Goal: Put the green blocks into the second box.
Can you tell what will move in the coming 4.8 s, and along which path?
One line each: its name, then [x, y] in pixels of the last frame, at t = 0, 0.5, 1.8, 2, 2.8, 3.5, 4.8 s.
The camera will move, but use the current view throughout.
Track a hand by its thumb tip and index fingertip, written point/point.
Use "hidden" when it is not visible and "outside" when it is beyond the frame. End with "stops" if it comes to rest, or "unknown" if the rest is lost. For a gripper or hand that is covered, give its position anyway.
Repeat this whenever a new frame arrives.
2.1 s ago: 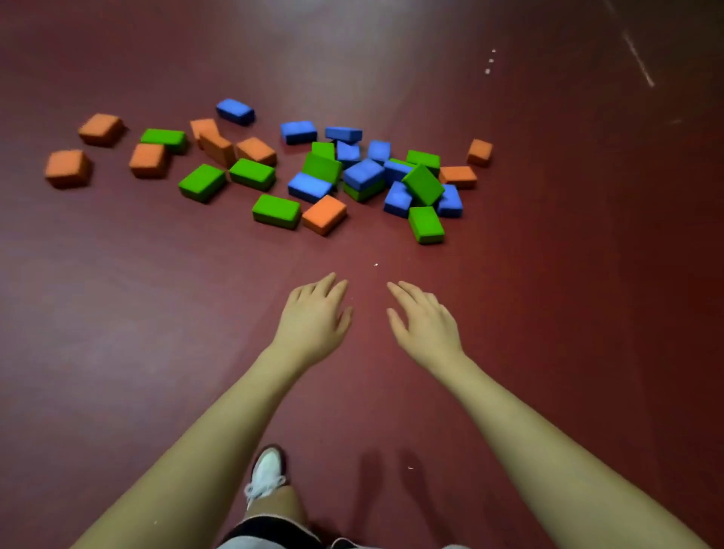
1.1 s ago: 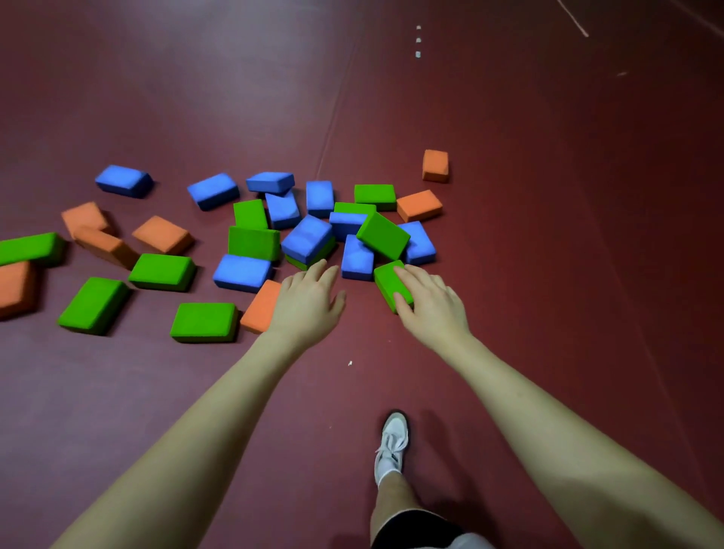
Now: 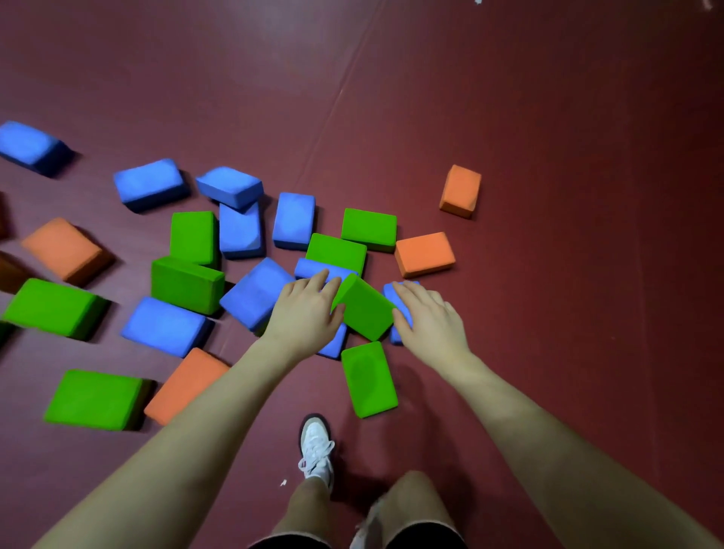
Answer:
green foam block: [364, 307] [364, 307] [357, 321] [358, 327] [335, 353] [340, 388] [325, 401]
left hand: [336, 311]/[325, 300] [367, 283]/[357, 271] [359, 322]/[345, 304] [360, 337]/[349, 305] [338, 374]/[324, 357] [355, 396]/[338, 379] [343, 399]/[321, 381]
right hand: [396, 315]/[396, 289] [401, 277]/[399, 266] [373, 330]/[368, 302] [377, 338]/[370, 308] [349, 361]/[339, 345] [377, 390]/[380, 368] [370, 393]/[367, 371]

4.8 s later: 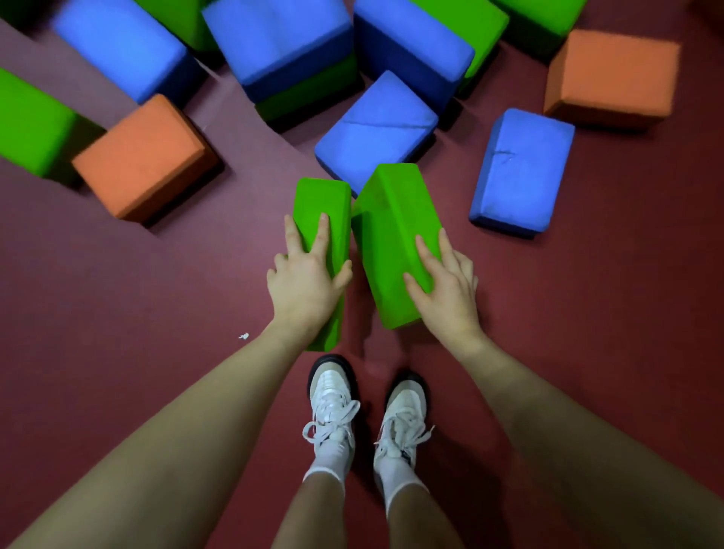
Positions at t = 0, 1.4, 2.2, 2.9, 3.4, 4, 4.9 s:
green foam block: [321, 255] hidden hidden hidden hidden hidden outside
green foam block: [398, 243] hidden hidden hidden hidden outside outside

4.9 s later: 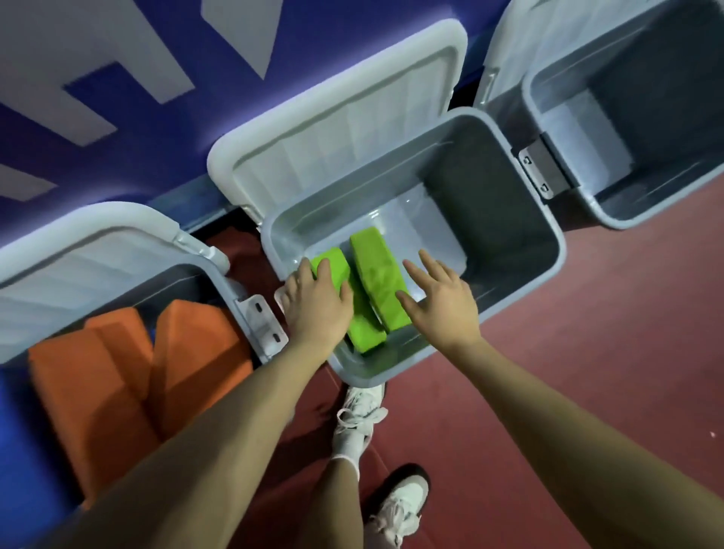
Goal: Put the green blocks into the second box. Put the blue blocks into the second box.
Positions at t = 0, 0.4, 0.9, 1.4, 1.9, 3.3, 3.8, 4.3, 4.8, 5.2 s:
left hand: [342, 280]/[321, 258] [418, 283]/[391, 234] unknown
right hand: [398, 291]/[407, 257] [501, 309]/[512, 254] outside unknown

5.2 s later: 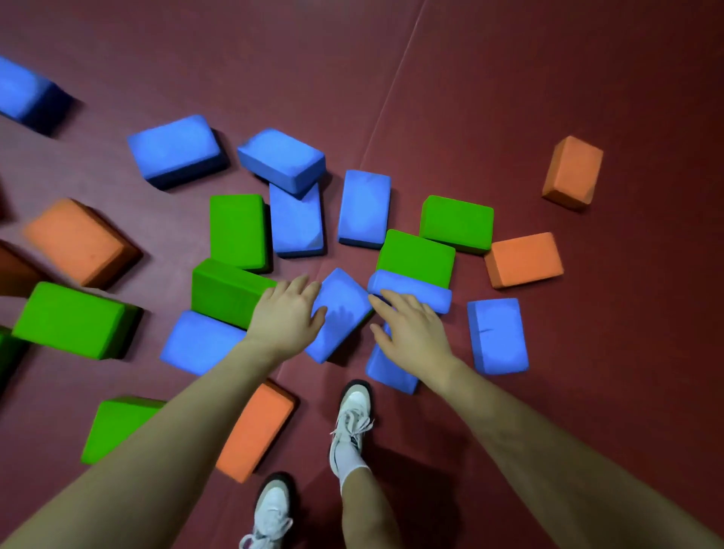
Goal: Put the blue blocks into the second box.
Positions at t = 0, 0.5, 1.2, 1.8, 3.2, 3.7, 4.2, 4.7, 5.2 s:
blue foam block: [337, 312] [337, 312] [319, 298] [312, 294] [350, 298] [354, 287] [352, 296] [265, 387] outside
blue foam block: [412, 292] [412, 292] [412, 292] [412, 292] [412, 292] [408, 287] [409, 287] [371, 388] outside
left hand: [321, 317]/[309, 302] [343, 327]/[330, 299] [331, 322]/[307, 287] [318, 315]/[313, 296] [361, 323]/[340, 300] [376, 312]/[346, 291] [373, 311]/[341, 290] [296, 424]/[241, 376] outside
right hand: [378, 336]/[376, 311] [358, 329]/[353, 304] [341, 315]/[338, 290] [330, 299]/[332, 282] [379, 307]/[379, 283] [398, 307]/[389, 274] [406, 309]/[397, 275] [348, 413]/[346, 358] outside

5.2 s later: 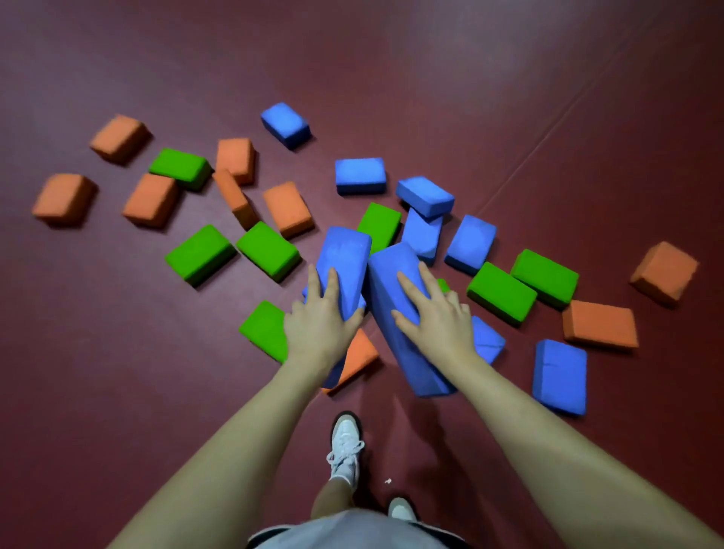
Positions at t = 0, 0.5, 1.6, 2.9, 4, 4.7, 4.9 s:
blue foam block: [339, 289] [134, 540] hidden hidden hidden hidden hidden
blue foam block: [409, 317] [262, 460] hidden hidden outside stops
left hand: [360, 305]/[329, 267] outside/[79, 527] unknown
right hand: [394, 311]/[400, 269] [236, 520]/[217, 457] unknown

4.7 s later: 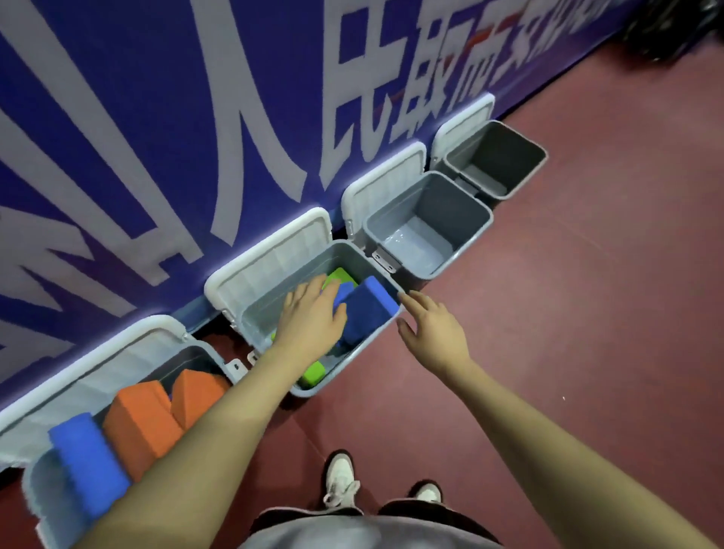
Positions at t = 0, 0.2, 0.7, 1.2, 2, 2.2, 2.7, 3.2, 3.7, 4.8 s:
left hand: [341, 301]/[335, 274] [430, 337]/[418, 310] outside unknown
right hand: [401, 319]/[399, 293] [478, 363]/[483, 336] outside unknown

